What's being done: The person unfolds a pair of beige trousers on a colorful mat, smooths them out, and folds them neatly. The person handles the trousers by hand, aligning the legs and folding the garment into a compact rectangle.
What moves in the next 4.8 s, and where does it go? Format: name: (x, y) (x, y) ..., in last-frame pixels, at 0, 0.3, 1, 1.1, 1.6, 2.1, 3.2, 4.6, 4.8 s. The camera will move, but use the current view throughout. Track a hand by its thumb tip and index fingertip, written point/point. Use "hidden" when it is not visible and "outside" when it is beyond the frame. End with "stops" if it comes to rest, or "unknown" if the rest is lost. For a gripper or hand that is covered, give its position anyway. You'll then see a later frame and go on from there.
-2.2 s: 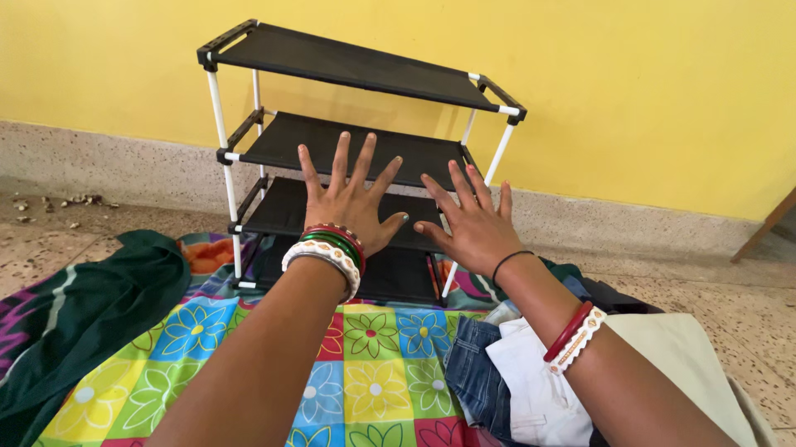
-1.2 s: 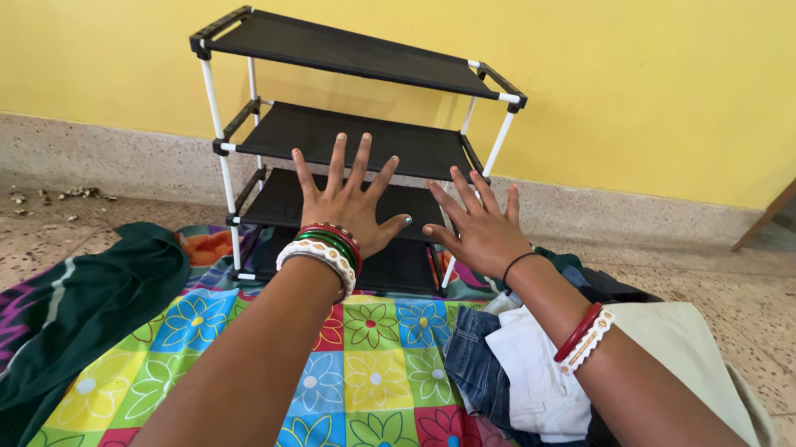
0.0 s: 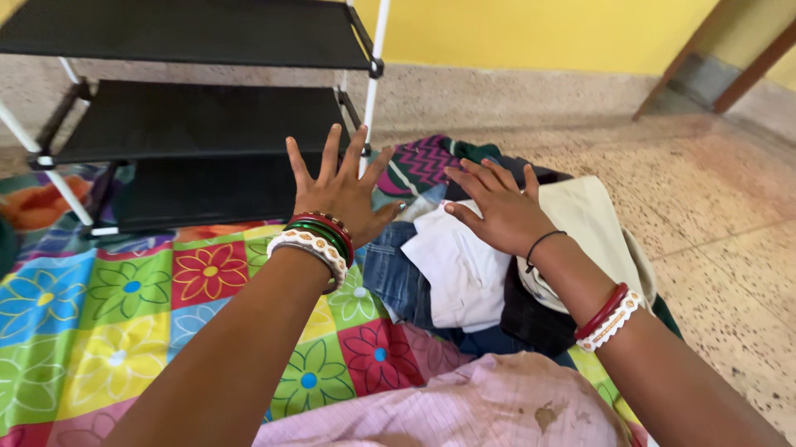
beige trousers: (587, 236) (587, 236) (587, 236) (570, 210) (580, 220) (576, 225) (540, 213) (314, 212) (254, 220)
left hand: (401, 208)/(390, 146) (423, 237)/(416, 185) (486, 270)/(485, 230) (491, 270)/(489, 230) (505, 259)/(499, 219) (546, 242)/(514, 181) (512, 243)/(492, 198) (311, 177)/(306, 165) (253, 180)/(248, 166)
right hand: (451, 212)/(451, 173) (470, 235)/(467, 208) (508, 242)/(515, 199) (511, 237)/(513, 203) (555, 220)/(549, 208) (556, 202)/(541, 197) (560, 207)/(564, 181) (406, 210)/(400, 206) (367, 213)/(358, 203)

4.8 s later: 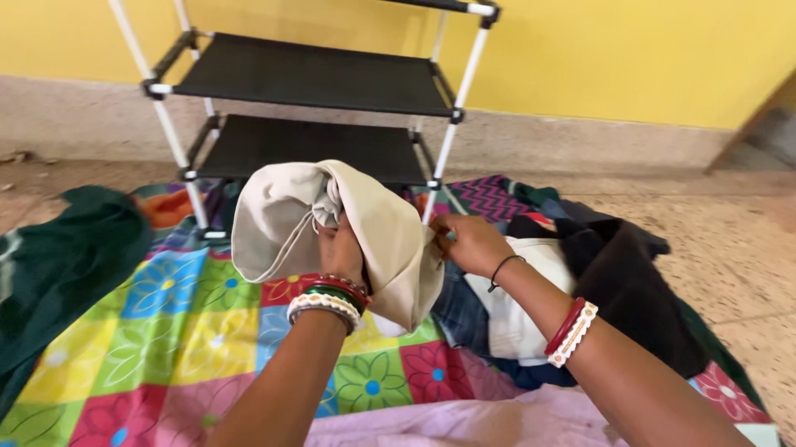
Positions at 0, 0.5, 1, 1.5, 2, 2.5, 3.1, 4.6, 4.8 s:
beige trousers: (342, 238) (281, 296) (254, 318) (284, 324) (285, 323) (290, 317) (264, 283) (280, 310) (275, 315)
left hand: (348, 205)/(343, 192) (272, 256)/(268, 240) (290, 270)/(279, 269) (284, 272)/(278, 284) (273, 264)/(268, 271) (317, 287)/(291, 265) (245, 267)/(231, 255) (312, 293)/(313, 270) (315, 300)/(325, 277)
right hand: (440, 241)/(432, 231) (369, 260)/(369, 260) (295, 296)/(300, 259) (349, 286)/(343, 267) (314, 318)/(329, 286) (339, 264)/(339, 273) (334, 286)/(342, 244) (333, 291)/(334, 227) (334, 296)/(336, 265)

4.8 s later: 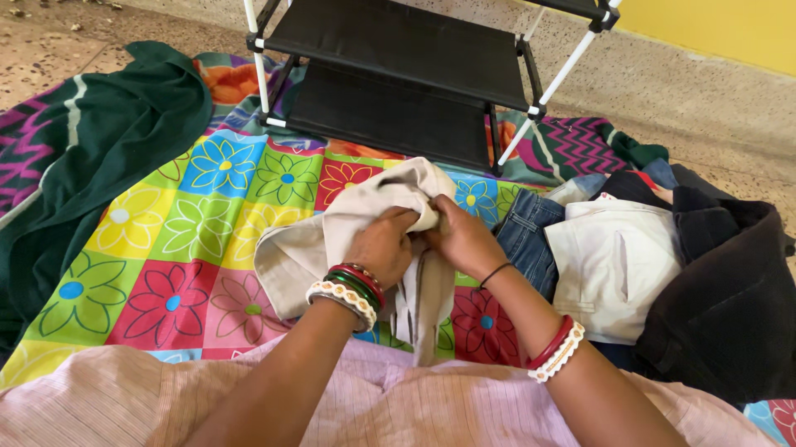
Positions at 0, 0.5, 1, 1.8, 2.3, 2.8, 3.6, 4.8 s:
beige trousers: (363, 242) (361, 227) (350, 242) (363, 244) (456, 224) (414, 217) (383, 269) (299, 221)
left hand: (406, 236)/(420, 214) (438, 247)/(407, 179) (312, 239)/(305, 231) (333, 225)/(330, 216) (439, 212)/(450, 191) (387, 192)/(408, 187) (319, 257)/(342, 237) (202, 246)/(172, 239)
right hand: (422, 236)/(429, 203) (468, 187)/(452, 181) (428, 207)/(429, 197) (414, 227)/(419, 222) (537, 177)/(528, 176) (443, 240)/(441, 213) (399, 276)/(414, 253) (324, 196)/(341, 177)

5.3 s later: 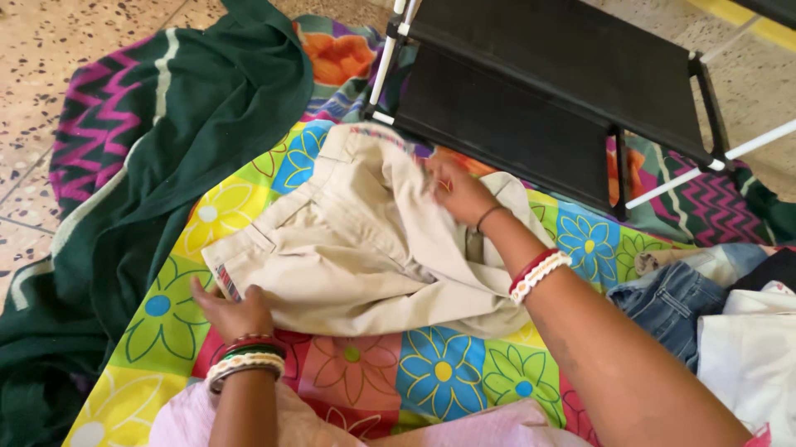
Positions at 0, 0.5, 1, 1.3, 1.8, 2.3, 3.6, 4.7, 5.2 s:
beige trousers: (373, 242) (388, 243) (401, 231) (390, 244) (428, 249) (433, 237) (428, 240) (340, 201) (342, 185)
left hand: (252, 280)/(191, 267) (360, 310)/(341, 271) (523, 308)/(516, 270) (500, 300)/(496, 292) (518, 336)/(521, 301) (458, 346)/(462, 310) (349, 261)/(341, 239) (237, 196)/(196, 162) (307, 210)/(294, 179)
right hand: (436, 191)/(430, 168) (509, 272)/(489, 259) (517, 302)/(520, 274) (516, 310)/(501, 294) (551, 266)/(531, 263) (589, 307)/(579, 301) (496, 268)/(490, 260) (363, 170)/(372, 144) (443, 221)/(440, 202)

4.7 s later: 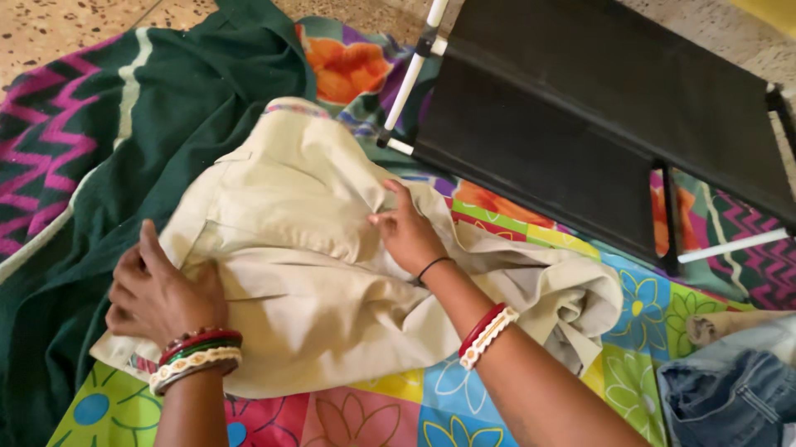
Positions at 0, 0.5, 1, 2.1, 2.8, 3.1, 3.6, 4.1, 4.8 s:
beige trousers: (348, 267) (348, 248) (362, 256) (419, 293) (449, 340) (468, 337) (456, 328) (503, 344) (555, 346)
pile of blue jeans, white and black trousers: (744, 391) (744, 391) (744, 391) (744, 391) (744, 391) (744, 391) (744, 391) (744, 391) outside
left hand: (213, 265)/(155, 224) (306, 284)/(289, 242) (504, 328)/(490, 287) outside/(648, 438) outside outside outside outside/(719, 414) (748, 446)/(748, 401)
right hand: (378, 223)/(389, 188) (481, 300)/(478, 275) (563, 325)/(596, 306) (642, 338)/(646, 334) (702, 427)/(714, 412) (679, 443)/(752, 431) (693, 392)/(669, 380) (713, 404)/(658, 374) (788, 346)/(771, 329)

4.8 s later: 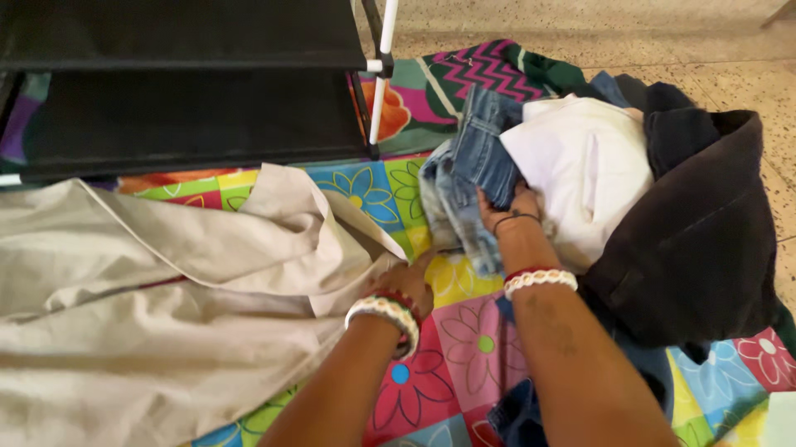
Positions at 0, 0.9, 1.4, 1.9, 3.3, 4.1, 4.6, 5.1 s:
beige trousers: (162, 298) (125, 311) (134, 322) (103, 328) (195, 289) (175, 288) stops
left hand: (426, 289)/(432, 248) (427, 349)/(430, 310) (381, 386)/(391, 346) (333, 394)/(350, 374) (313, 267)/(314, 254) (318, 325)/(311, 293) (137, 398)/(106, 359) outside
right hand: (519, 176)/(507, 168) (435, 221)/(435, 216) (454, 241)/(462, 242) (503, 277)/(527, 265) (443, 268)/(449, 259) (354, 300)/(352, 272) (237, 372)/(219, 330) outside/(106, 440)

